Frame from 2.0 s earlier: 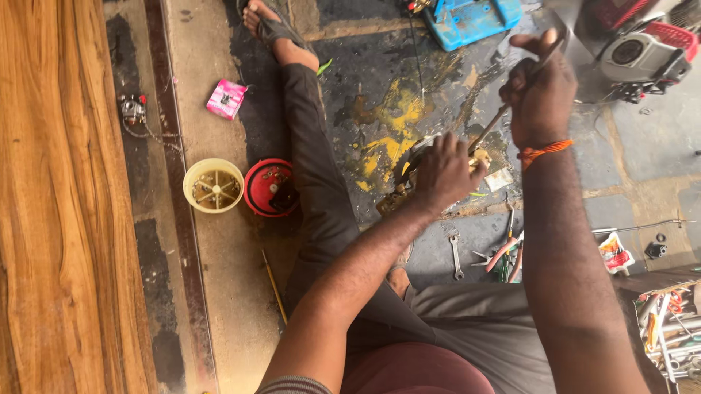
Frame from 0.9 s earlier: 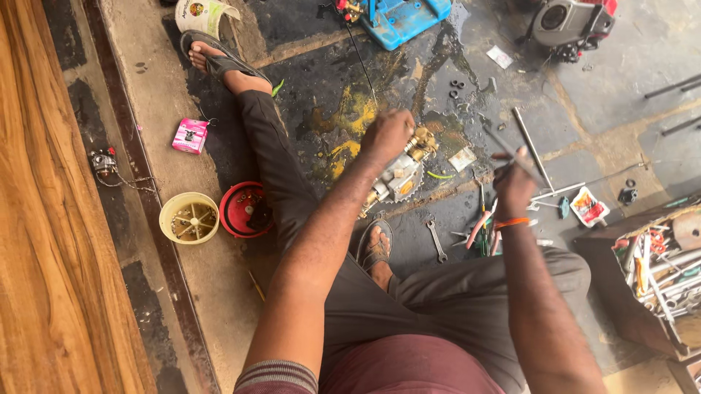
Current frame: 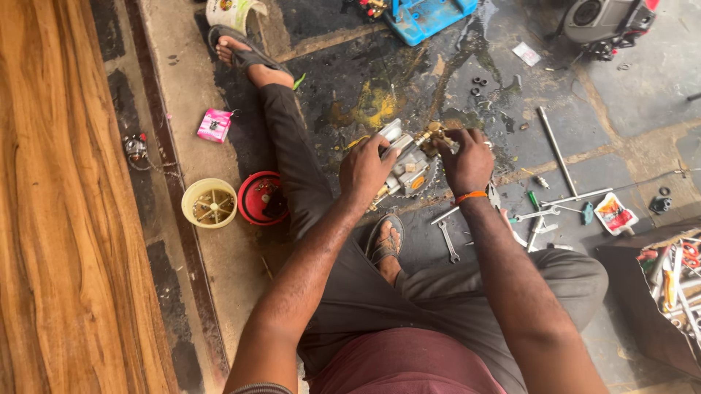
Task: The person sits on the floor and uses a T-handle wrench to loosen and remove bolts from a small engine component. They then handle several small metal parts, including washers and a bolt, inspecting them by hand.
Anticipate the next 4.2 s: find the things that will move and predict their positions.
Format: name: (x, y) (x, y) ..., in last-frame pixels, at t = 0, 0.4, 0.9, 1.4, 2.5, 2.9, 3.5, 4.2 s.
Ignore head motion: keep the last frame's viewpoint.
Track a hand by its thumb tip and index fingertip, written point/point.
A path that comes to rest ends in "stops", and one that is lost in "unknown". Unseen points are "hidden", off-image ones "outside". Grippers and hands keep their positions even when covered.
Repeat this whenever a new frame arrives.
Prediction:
metal pipe with brass end fittings: (414, 148) (412, 141) (443, 171) (441, 221) (419, 239) stops
left hand: (398, 153)/(385, 149) (398, 167)/(391, 157) (434, 192)/(424, 182) (442, 232)/(432, 221) (362, 198)/(390, 208) (363, 197)/(391, 207) (361, 196)/(392, 207) (358, 199)/(384, 209)
right hand: (435, 140)/(448, 136) (440, 125)/(449, 126) (511, 116)/(507, 120) (482, 219)/(478, 214) (365, 205)/(371, 185) (364, 205)/(369, 185) (372, 196)/(376, 186) (398, 162)/(391, 161)

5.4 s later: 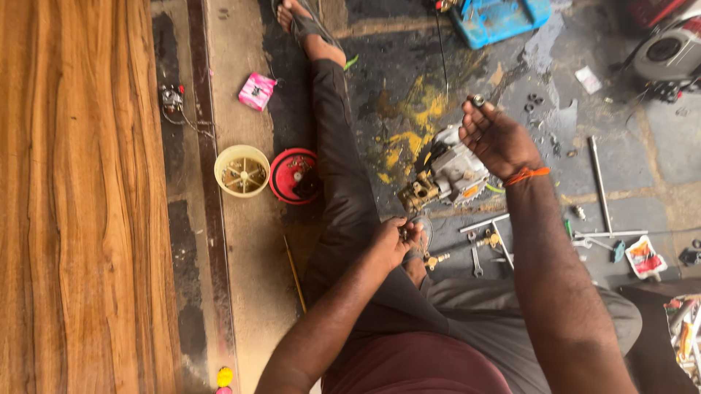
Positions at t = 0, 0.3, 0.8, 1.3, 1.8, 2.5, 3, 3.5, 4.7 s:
bunch of small bolts: (406, 232) (361, 223) (272, 215) hidden hidden (175, 256) stops
small round metal valve: (478, 101) (480, 100) (486, 98) (481, 110) (475, 124) (488, 138) (472, 201) (458, 220) (452, 217)
left hand: (403, 221)/(407, 221) (359, 212)/(369, 207) (267, 204)/(278, 196) (224, 235)/(222, 232) (200, 262)/(188, 255) (285, 198)/(268, 185) (464, 213)/(466, 204) (454, 226)/(449, 216) (450, 219)/(449, 214)
right hand: (490, 106)/(475, 103) (495, 109)/(481, 107) (501, 110)/(488, 110) unknown

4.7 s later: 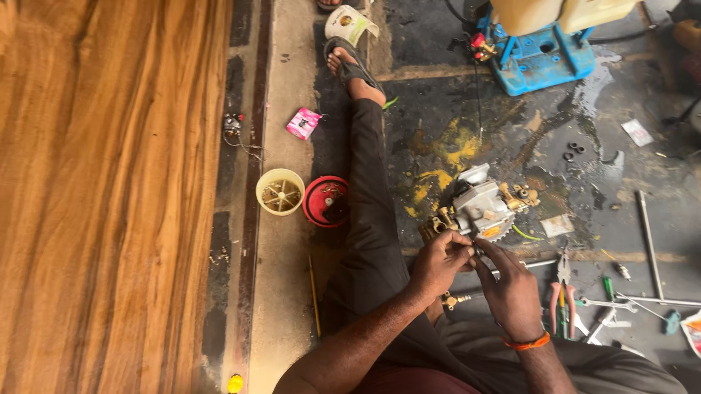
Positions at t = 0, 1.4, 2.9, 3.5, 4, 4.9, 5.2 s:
small round metal valve: (473, 245) (474, 263) hidden (487, 241) (460, 220) (421, 191) (424, 195)
metal ring washers: hidden hidden (457, 260) (454, 256) (452, 256) (405, 212) (397, 211)
left hand: (471, 248)/(471, 244) (468, 258)/(465, 254) (456, 220)/(496, 230) (449, 216)/(484, 225) (450, 218)/(480, 224) (408, 184)/(425, 183) (399, 185)/(418, 184)
right hand: (476, 262)/(479, 240) (484, 264)/(475, 254) (481, 262)/(478, 243) (505, 248)/(483, 229) (480, 244)/(468, 237) (422, 191)/(420, 186) (426, 185)/(419, 182)

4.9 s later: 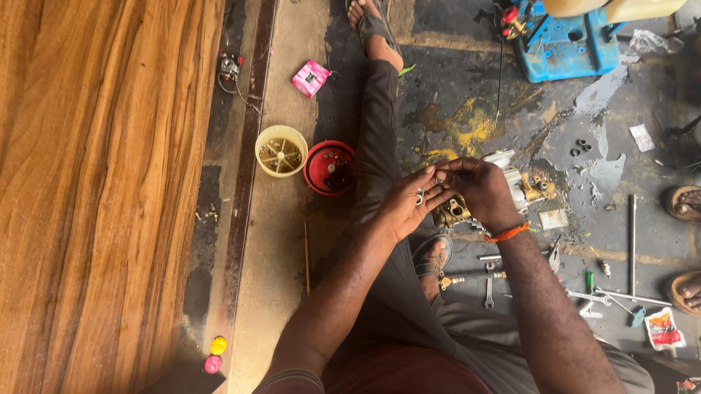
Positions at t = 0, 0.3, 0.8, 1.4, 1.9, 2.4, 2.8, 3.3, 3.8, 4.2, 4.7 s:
small round metal valve: (441, 176) (444, 181) (449, 190) (456, 201) (458, 206) (470, 202) (467, 198) (548, 235) (636, 274) outside (642, 298)
metal ring washers: (419, 197) (410, 194) (403, 190) (417, 206) (418, 207) (418, 207) (412, 210) (386, 208) (392, 202) (404, 191) (424, 217)
tiny metal valve insert: hidden (426, 184) (423, 171) (438, 185) (431, 192) (433, 195) (427, 198) (398, 195) (404, 189) (418, 179) (436, 207)
left hand: (428, 167)/(445, 167) (416, 167)/(436, 167) (415, 168)/(431, 157) (429, 177)/(439, 174) (421, 175)/(444, 176) (421, 176)/(444, 177) (416, 176)/(441, 176) (386, 173)/(412, 176) (396, 168)/(418, 172) (408, 161)/(428, 166) (433, 183)/(456, 189)
right hand: (443, 177)/(440, 171) (447, 171)/(439, 165) (453, 163)/(446, 146) (437, 194)/(445, 178) (447, 202)/(445, 183) (446, 197)/(450, 180) (475, 204)/(468, 188) (635, 241)/(629, 238) (637, 287)/(677, 267) outside (662, 309)/(635, 287)

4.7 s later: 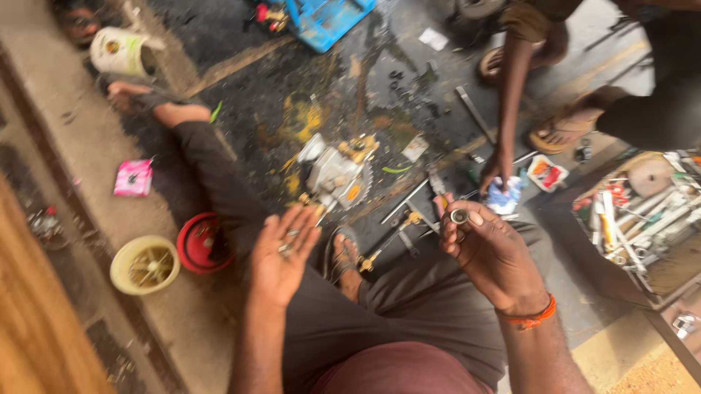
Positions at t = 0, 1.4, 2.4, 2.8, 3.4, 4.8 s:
small round metal valve: (458, 217) (352, 251) (326, 242) (319, 238) (308, 232) (307, 255)
metal ring washers: (286, 251) (336, 252) (318, 247) (311, 245) (299, 241) (297, 263)
tiny metal valve insert: (291, 234) (346, 227) hidden hidden (302, 212) (303, 236)
left hand: (272, 217)/(299, 207) (324, 219)/(352, 213) (315, 222)/(322, 201) (314, 225)/(319, 204) (259, 214)/(306, 192) (250, 237)/(310, 217)
right hand: (472, 218)/(451, 210) (351, 234)/(335, 218) (328, 231)/(330, 223) (326, 231)/(335, 223) (326, 238)/(321, 227) (314, 193)/(311, 185)

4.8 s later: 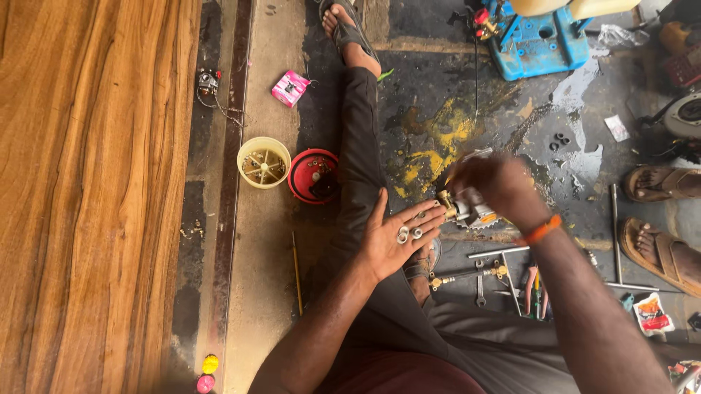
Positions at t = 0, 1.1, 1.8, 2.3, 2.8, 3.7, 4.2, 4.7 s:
small round metal valve: (416, 233) (438, 225) (449, 249) hidden hidden hidden hidden hidden
metal ring washers: (403, 234) (422, 226) (436, 248) hidden hidden hidden hidden hidden
tiny metal valve insert: (422, 214) (446, 205) (466, 236) (479, 247) (481, 257) (478, 266) (490, 270) hidden
left hand: (379, 190)/(434, 203) (419, 184)/(461, 191) (447, 215)/(472, 227) (468, 242)/(476, 239) (472, 252)/(475, 248) (469, 260)/(471, 260) (479, 267)/(485, 266) (464, 266)/(465, 270)
right hand: (458, 184)/(459, 176) (478, 284)/(468, 263) (467, 248)/(468, 232) (481, 258)/(484, 243) (485, 267)/(485, 250) (483, 275)/(483, 259) (499, 283)/(500, 278) (487, 283)/(485, 273)

